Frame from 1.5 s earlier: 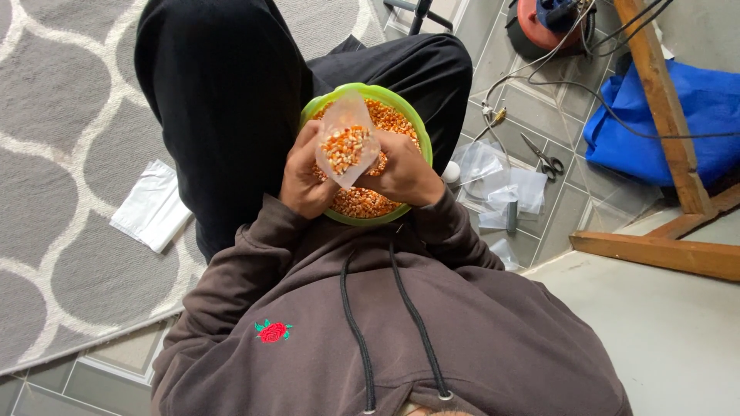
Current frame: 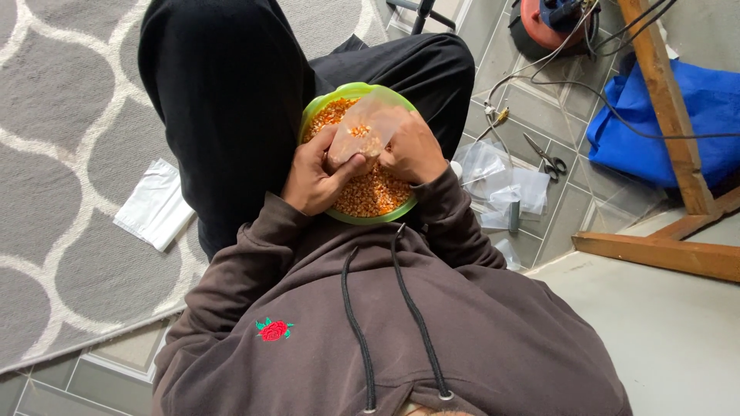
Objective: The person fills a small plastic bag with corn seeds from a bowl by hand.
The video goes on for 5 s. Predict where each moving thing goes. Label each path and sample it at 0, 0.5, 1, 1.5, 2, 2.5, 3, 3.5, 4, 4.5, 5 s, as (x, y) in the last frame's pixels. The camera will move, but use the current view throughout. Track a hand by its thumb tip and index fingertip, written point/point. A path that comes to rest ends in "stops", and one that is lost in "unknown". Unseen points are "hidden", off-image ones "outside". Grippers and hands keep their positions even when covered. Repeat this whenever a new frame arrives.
right hand: (376, 150)/(374, 124) (366, 144)/(370, 133) (411, 96)/(407, 89) (430, 98)/(414, 76) (376, 146)/(375, 115) (365, 138)/(360, 130) (377, 124)/(371, 121) (387, 127)/(384, 126) (395, 106)/(380, 82) (356, 142)/(354, 131) (408, 94)/(414, 88)

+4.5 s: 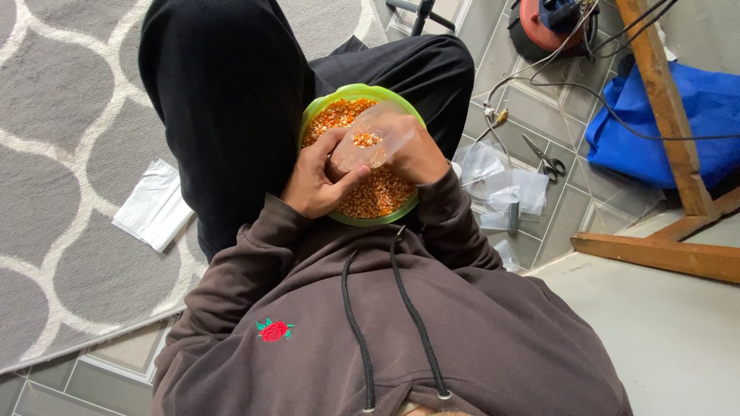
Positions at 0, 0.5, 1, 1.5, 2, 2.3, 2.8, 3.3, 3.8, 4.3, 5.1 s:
right hand: (357, 143)/(354, 132) (409, 95)/(415, 89) (411, 89)/(400, 71) (360, 148)/(357, 131) (364, 146)/(363, 136) (373, 137)/(371, 136) (383, 117)/(369, 115) (388, 123)/(387, 127) (427, 105)/(414, 91) (381, 147)/(372, 136) (381, 107)/(374, 102)

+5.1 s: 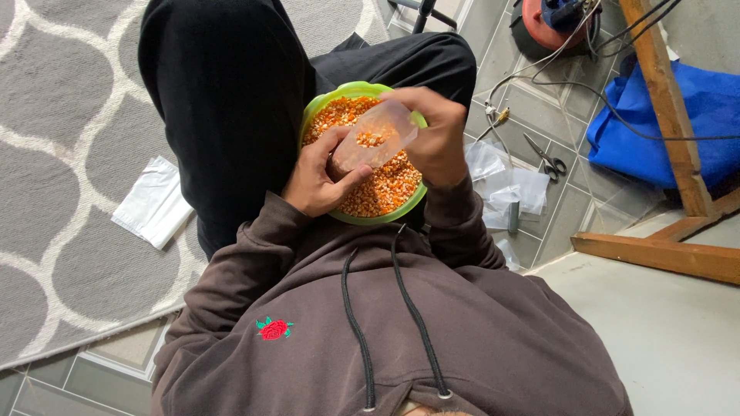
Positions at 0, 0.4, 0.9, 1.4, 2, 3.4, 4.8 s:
right hand: (383, 104)/(375, 99) (394, 101)/(397, 98) (379, 141)/(374, 146) (388, 134)/(380, 117) (374, 140)/(370, 136) (374, 144)/(359, 129) (438, 91)/(425, 82)

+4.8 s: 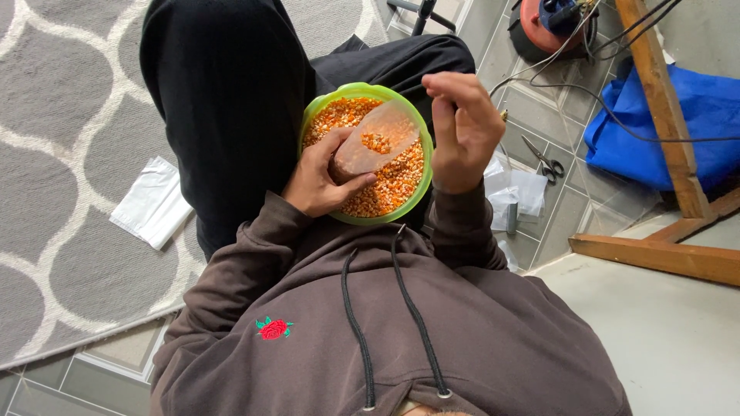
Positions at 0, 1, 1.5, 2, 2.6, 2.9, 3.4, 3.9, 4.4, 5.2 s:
right hand: (439, 93)/(426, 85) (377, 132)/(368, 126) (418, 102)/(420, 93) (430, 95)/(420, 79) (366, 141)/(360, 139) (364, 141)/(359, 129) (426, 96)/(428, 88) (413, 122)/(401, 111) (360, 140)/(367, 120) (372, 129)/(365, 123)

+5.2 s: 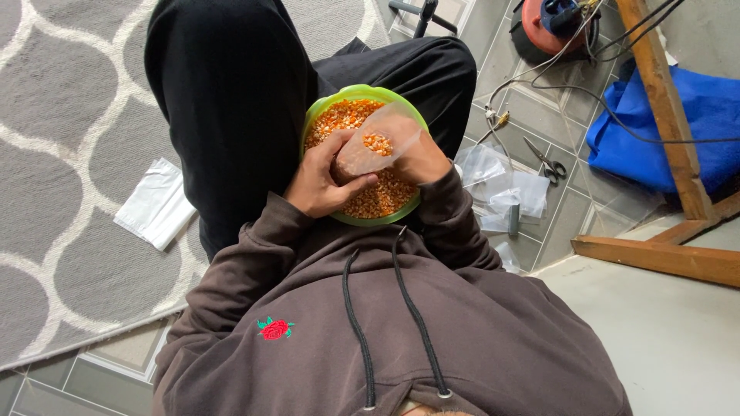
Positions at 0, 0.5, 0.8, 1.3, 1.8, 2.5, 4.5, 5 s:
right hand: (373, 130)/(367, 124) (397, 97)/(397, 89) (409, 110)/(412, 102) (379, 116)/(374, 96) (366, 120)/(361, 107) (380, 121)/(374, 116) unknown

